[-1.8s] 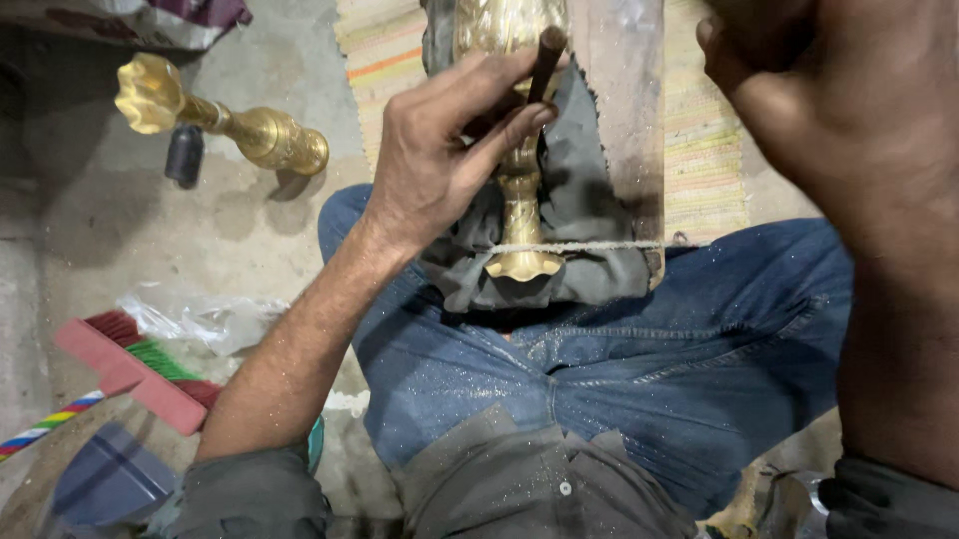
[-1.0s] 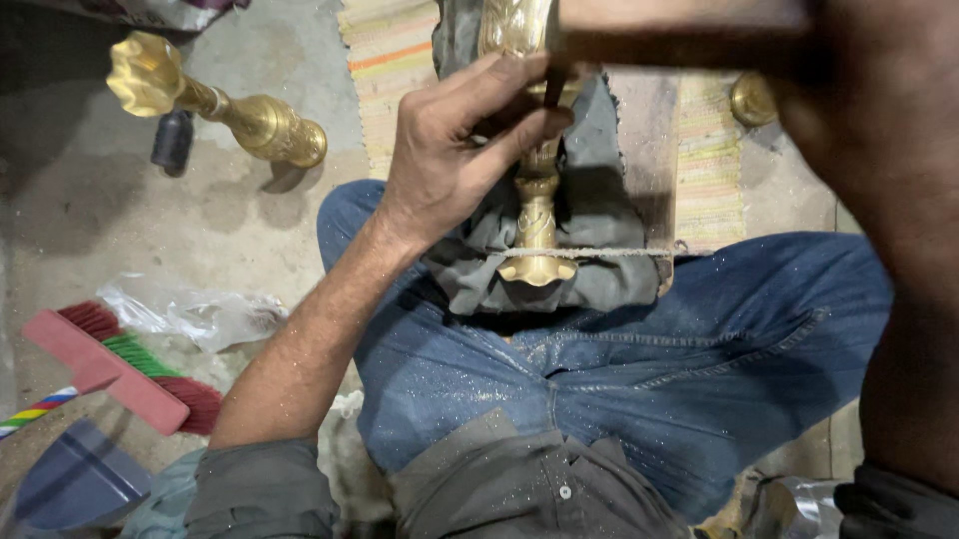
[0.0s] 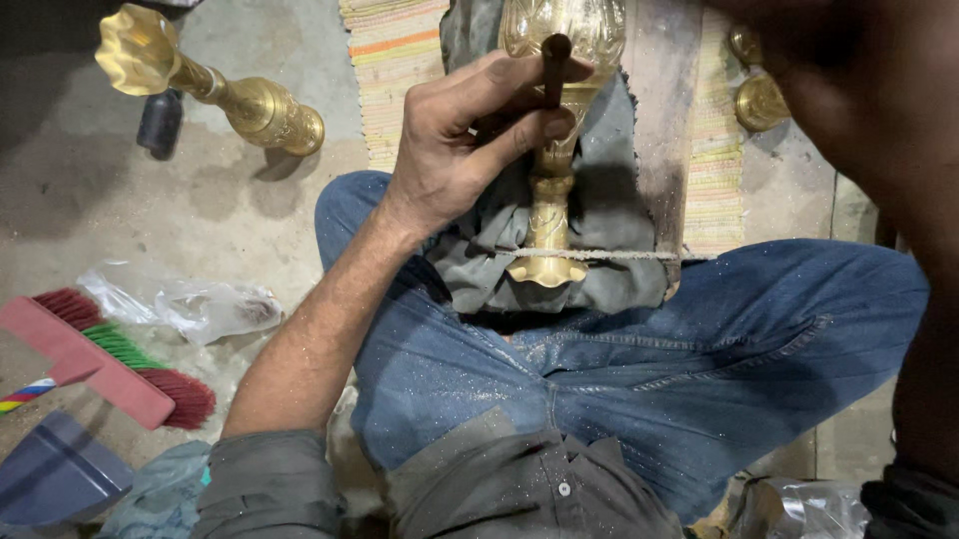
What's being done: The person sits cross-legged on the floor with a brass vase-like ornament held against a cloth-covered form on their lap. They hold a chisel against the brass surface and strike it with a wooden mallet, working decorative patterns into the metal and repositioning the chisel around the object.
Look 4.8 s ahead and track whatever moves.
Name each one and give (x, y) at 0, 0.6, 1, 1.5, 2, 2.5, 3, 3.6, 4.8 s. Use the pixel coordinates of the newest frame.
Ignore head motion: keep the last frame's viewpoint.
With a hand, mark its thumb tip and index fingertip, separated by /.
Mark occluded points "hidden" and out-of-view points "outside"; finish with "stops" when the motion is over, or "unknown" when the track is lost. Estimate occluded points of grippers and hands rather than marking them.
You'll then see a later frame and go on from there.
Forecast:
dark metal chisel: (553, 87) (545, 93) (545, 95) (500, 77) (407, 109) (577, 69) stops
wooden block mallet: (809, 18) (826, 13) (711, 10) outside outside outside (789, 1) (725, 24) (743, 10)
engraved brass vase: (560, 117) (560, 117) (560, 117) (560, 117) (560, 95) (559, 106) stops
left hand: (555, 128)/(563, 74) (554, 129)/(557, 84) (553, 134)/(554, 82) (520, 104)/(515, 66) (423, 115)/(412, 79) (576, 110)/(568, 43) (576, 108)/(571, 42) (577, 110)/(574, 43) (567, 109)/(568, 47)
right hand: (786, 43)/(796, 21) (771, 34)/(767, 22) (764, 42)/(779, 31) (671, 12)/outside (612, 40)/outside (635, 35)/outside (791, 42)/(813, 28) (767, 46)/(813, 55) (778, 50)/(808, 30)

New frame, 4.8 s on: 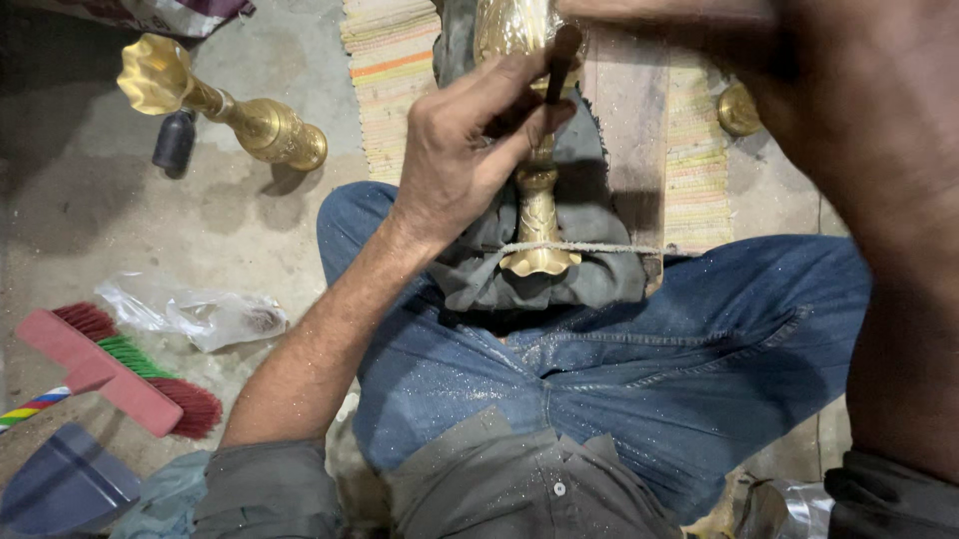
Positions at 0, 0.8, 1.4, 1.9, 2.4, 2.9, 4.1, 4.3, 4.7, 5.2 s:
dark metal chisel: (557, 78) (552, 80) (543, 85) (536, 86) (538, 98) (543, 101) (561, 85) (557, 78) stops
wooden block mallet: (712, 21) (789, 9) (700, 11) (791, 1) (676, 22) (686, 20) (686, 14) (697, 30) (715, 32) (682, 46)
left hand: (553, 118)/(551, 61) (547, 117)/(547, 58) (547, 121)/(539, 60) (549, 125)/(543, 72) (551, 128)/(544, 81) (553, 138)/(547, 89) (560, 129)/(556, 77) (557, 125)/(552, 64) (552, 124)/(549, 62) (554, 125)/(549, 72)
right hand: (748, 57)/(773, 37) (760, 34)/(764, 22) (753, 27)/(760, 12) (747, 20)/(762, 30) (745, 26)/(760, 12) (732, 10)/(734, 13) (625, 49)/outside (679, 75)/outside (729, 79)/(752, 30) (731, 83)/(745, 40)

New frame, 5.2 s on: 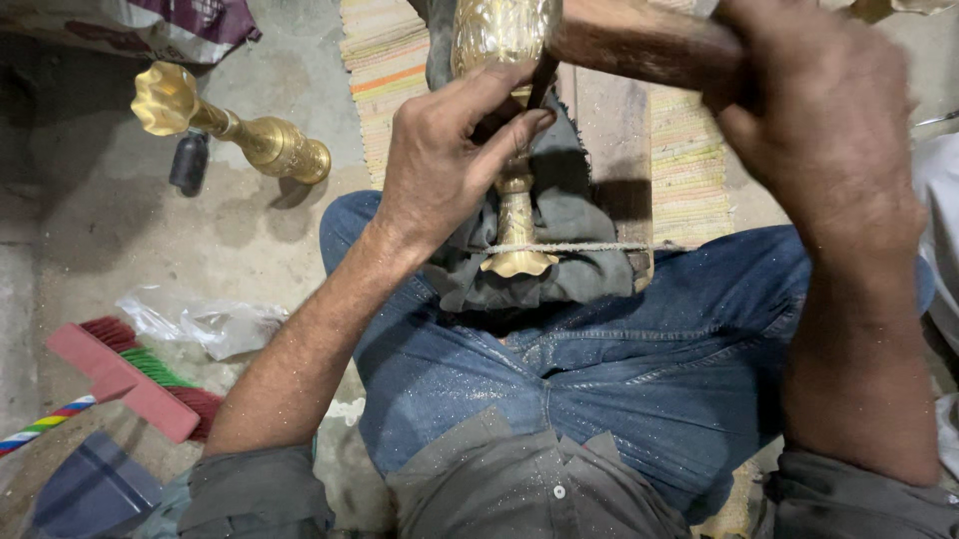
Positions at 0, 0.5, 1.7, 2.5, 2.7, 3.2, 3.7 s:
dark metal chisel: (539, 87) (537, 87) (523, 95) (518, 99) (510, 103) (515, 114) (517, 36)
wooden block mallet: (667, 45) (738, 32) (687, 25) (705, 10) (703, 7) (739, 7) (708, 36)
left hand: (544, 128)/(536, 77) (538, 132)/(530, 74) (529, 135)/(531, 87) (525, 139)/(526, 94) (524, 135)/(520, 90) (523, 145)/(521, 104) (529, 83)/(518, 29)
right hand: (719, 79)/(727, 35) (707, 65)/(735, 53) (694, 52)/(708, 24) (734, 34)/(735, 28) (722, 43)/(727, 39) (716, 40)/(711, 15) (706, 68)/(716, 12)

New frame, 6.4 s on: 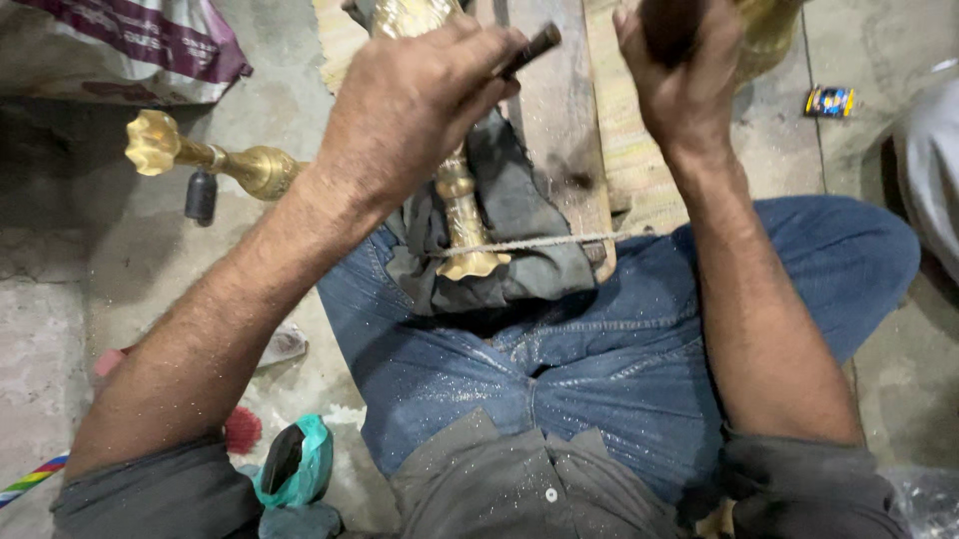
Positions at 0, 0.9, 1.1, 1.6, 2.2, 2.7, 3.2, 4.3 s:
wooden block mallet: hidden outside outside (639, 4) (702, 1) (659, 15) (629, 25) (626, 34)
left hand: (514, 90)/(501, 55) (519, 86)/(509, 50) (519, 85)/(511, 47) (516, 88)/(515, 40) (516, 88)/(514, 38) (517, 89)/(513, 38) (507, 91)/(507, 48) (513, 92)/(510, 38)

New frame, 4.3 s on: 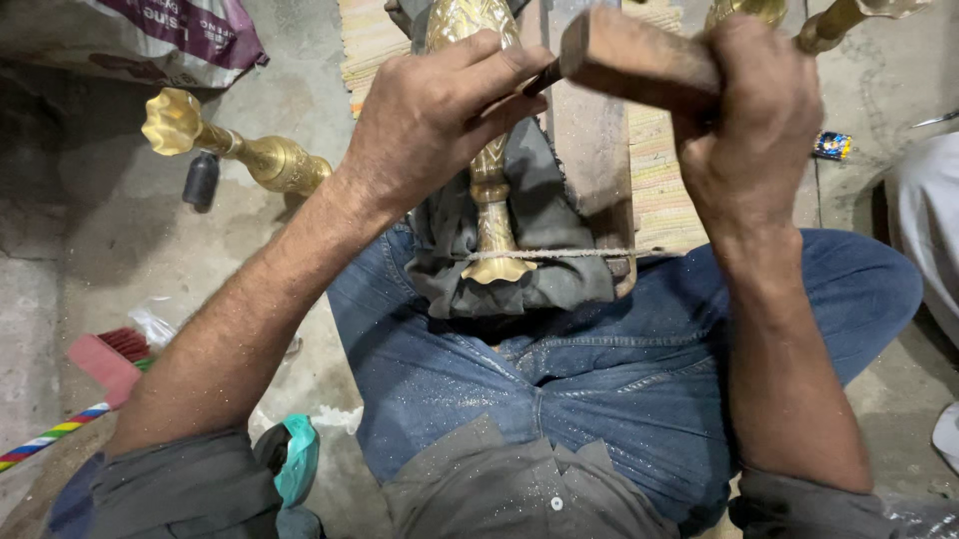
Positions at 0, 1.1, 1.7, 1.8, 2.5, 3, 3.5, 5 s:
wooden block mallet: (652, 63) (663, 50) (721, 24) (666, 37) (740, 6) (767, 2) (663, 20) outside
left hand: (543, 107)/(547, 55) (535, 107)/(543, 57) (541, 105)/(539, 55) (538, 104)/(536, 55) (548, 106)/(543, 51) (548, 108)/(539, 50) (543, 108)/(525, 57) (544, 122)/(527, 76)
right hand: (690, 75)/(712, 51) (738, 79)/(761, 17) (751, 60)/(751, 10) (750, 62)/(750, 15) (790, 56)/outside (762, 42)/outside (751, 27)/outside (722, 2)/outside

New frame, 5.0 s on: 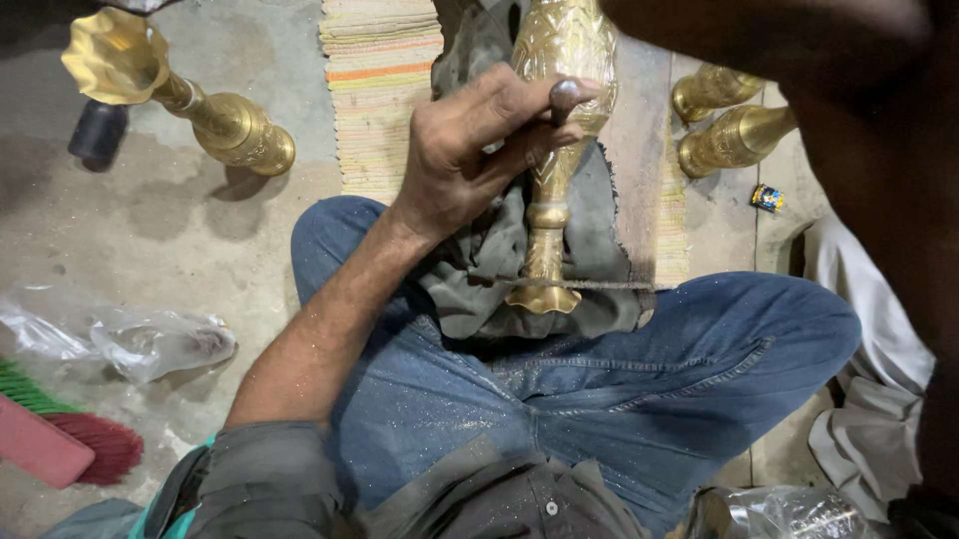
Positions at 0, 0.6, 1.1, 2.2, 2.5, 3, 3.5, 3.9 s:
dark metal chisel: (560, 111) (537, 127) (526, 126) (465, 111) (375, 59) (415, 52) (564, 82) (562, 88)
wooden block mallet: (779, 33) (688, 53) (661, 31) (582, 11) (556, 8) (605, 36) (642, 18) (712, 45)
engraved brass vase: (559, 147) (559, 147) (559, 147) (559, 147) (559, 150) (524, 132) (510, 120) (510, 120)
left hand: (571, 142)/(570, 94) (556, 146)/(539, 118) (547, 152)/(536, 121) (480, 128)/(473, 108) (389, 53)/(373, 25) (449, 68)/(434, 26) (566, 117)/(576, 70) (560, 120)/(577, 67)
right hand: (780, 73)/(778, 28) (752, 71)/(759, 3) (753, 66)/(758, 14) (652, 82)/(703, 7) (565, 145)/outside (564, 117)/outside (647, 51)/(681, 3) (676, 11)/(699, 57)

